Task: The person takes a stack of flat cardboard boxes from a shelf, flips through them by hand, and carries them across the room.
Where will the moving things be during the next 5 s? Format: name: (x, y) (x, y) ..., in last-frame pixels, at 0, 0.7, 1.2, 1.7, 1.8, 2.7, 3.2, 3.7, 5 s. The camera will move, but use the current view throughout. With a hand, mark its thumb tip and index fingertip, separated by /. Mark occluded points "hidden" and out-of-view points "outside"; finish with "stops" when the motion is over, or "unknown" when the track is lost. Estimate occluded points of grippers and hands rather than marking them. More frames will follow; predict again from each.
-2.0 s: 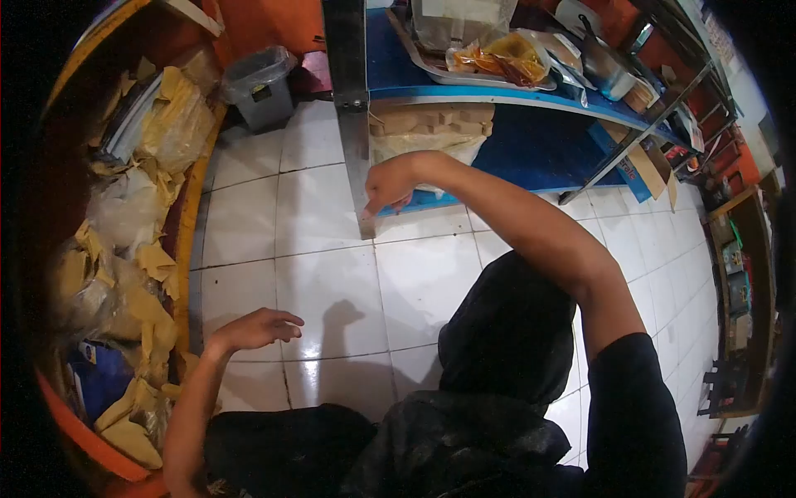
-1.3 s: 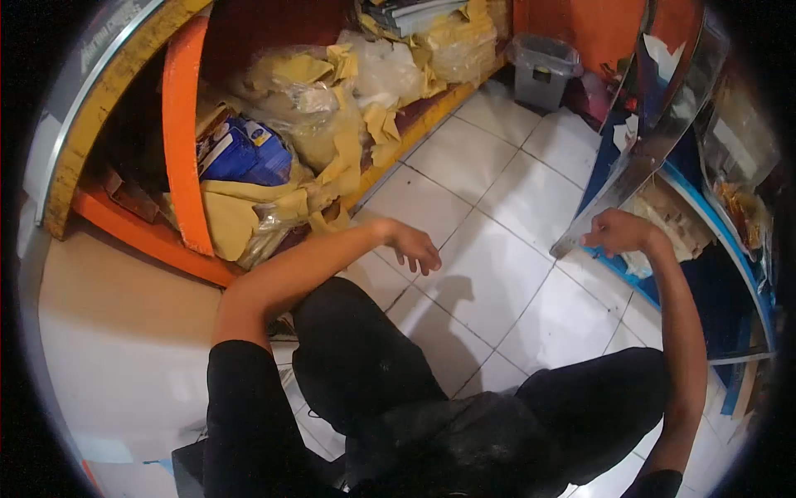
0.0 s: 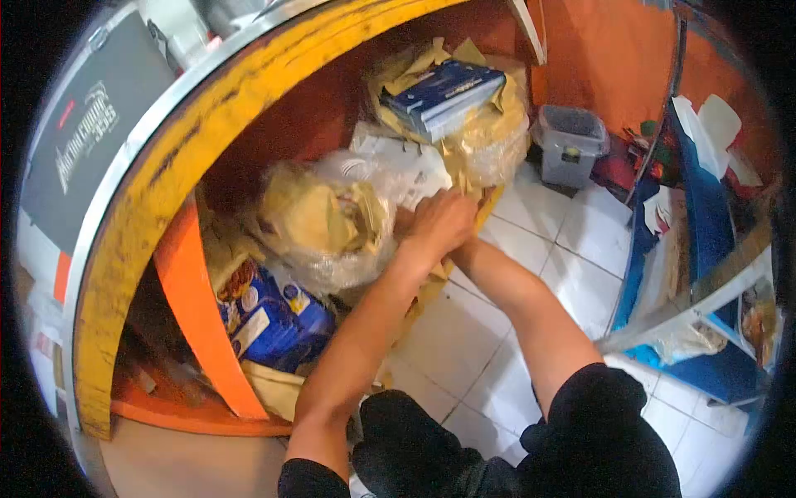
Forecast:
stack of flat white and red cardboard boxes: (400, 171) (407, 181) (407, 179) (417, 180) (423, 188) (449, 209) (530, 361) (607, 402) outside
left hand: (457, 216)/(449, 200) (400, 202)/(390, 203) (436, 239)/(429, 235) (430, 242)/(426, 229) (425, 246)/(419, 229) (460, 260)/(469, 228) (491, 339)/(510, 313) (601, 413)/(622, 389) outside/(649, 488)
right hand: (400, 215)/(412, 199) (444, 180)/(457, 191) (418, 195)/(428, 198) (427, 190)/(432, 188) (434, 191)/(440, 190) (492, 209)/(489, 205) (584, 338)/(558, 327) (591, 435)/(620, 398) outside

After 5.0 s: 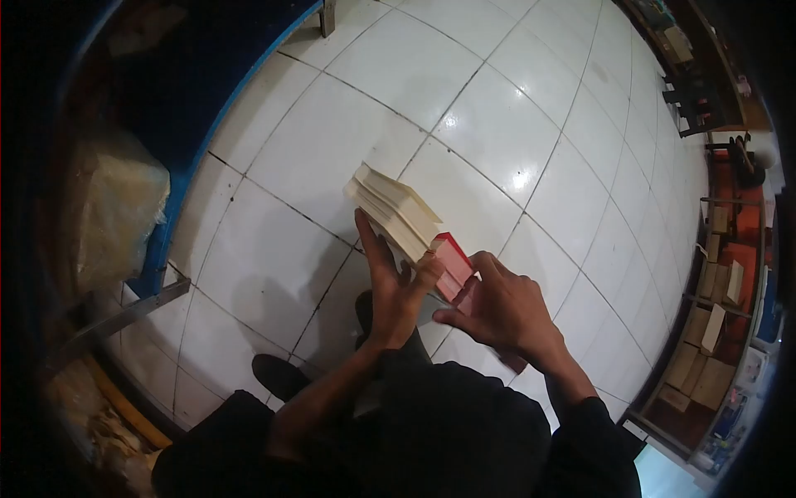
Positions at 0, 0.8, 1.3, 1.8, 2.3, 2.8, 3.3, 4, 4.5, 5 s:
stack of flat white and red cardboard boxes: (435, 255) (477, 243) (468, 244) (470, 242) (472, 242) stops
left hand: (442, 261)/(364, 210) (499, 239)/(420, 185) (491, 243)/(416, 185) stops
right hand: (440, 321)/(471, 273) (507, 248)/(485, 223) (486, 254)/(474, 218) (502, 238)/(490, 212) (492, 255)/(493, 222) (493, 253)/(494, 225) (495, 251)/(494, 223) (493, 249)/(498, 223) (497, 246)/(499, 222) (492, 254)/(499, 227)

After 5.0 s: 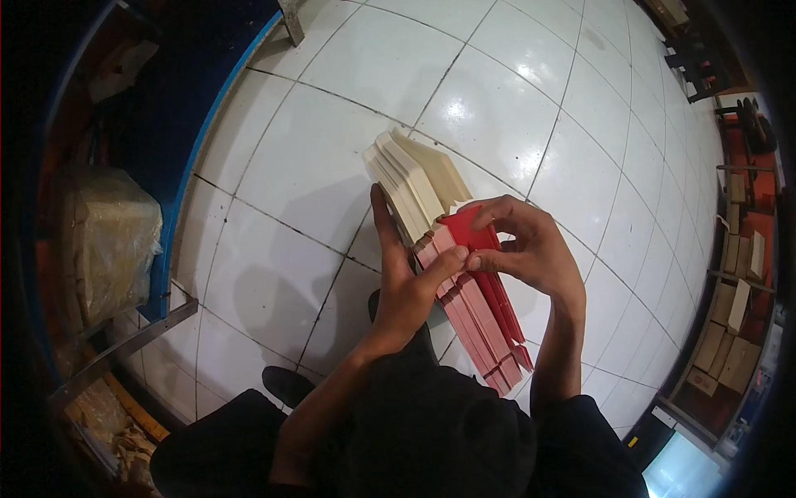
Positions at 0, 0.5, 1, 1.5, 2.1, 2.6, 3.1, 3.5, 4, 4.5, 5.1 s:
right hand: (467, 261)/(475, 228) (464, 259)/(471, 221) (468, 257)/(473, 222) (475, 250)/(470, 225) (465, 265)/(476, 231) (466, 263)/(476, 225) (483, 256)/(472, 229) (487, 240)/(473, 226) (464, 266)/(473, 224) (466, 262)/(477, 227) (465, 269)/(475, 229)

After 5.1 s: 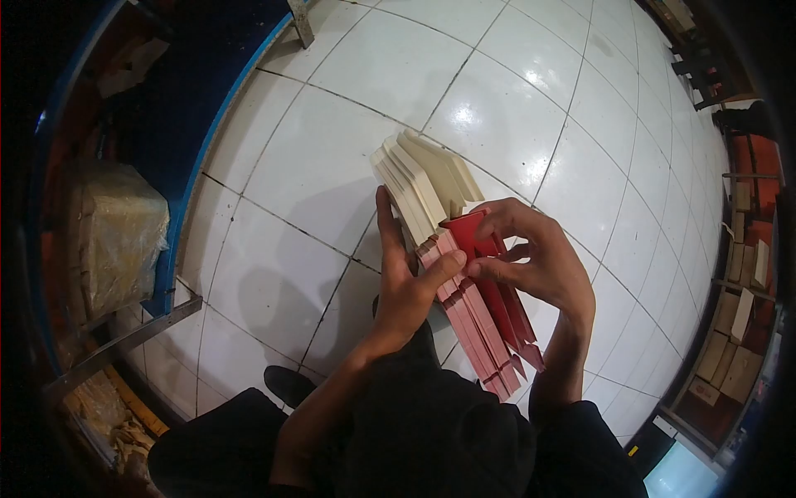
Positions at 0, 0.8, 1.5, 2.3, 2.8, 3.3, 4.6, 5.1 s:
stack of flat white and red cardboard boxes: (454, 245) (455, 245) (454, 245) (456, 244) (463, 250) (462, 270) (461, 259) (458, 251)
left hand: (459, 255)/(388, 190) (460, 253)/(387, 189) (459, 254)/(388, 189) (462, 254)/(388, 187) (462, 257)/(393, 194) (445, 254)/(385, 186) (460, 263)/(406, 187) (455, 258)/(379, 190)
right hand: (469, 273)/(480, 233) (472, 267)/(480, 228) (483, 260)/(480, 235) (470, 270)/(482, 237) (492, 256)/(476, 237) (466, 288)/(470, 242) (474, 274)/(478, 236) (469, 269)/(478, 233)

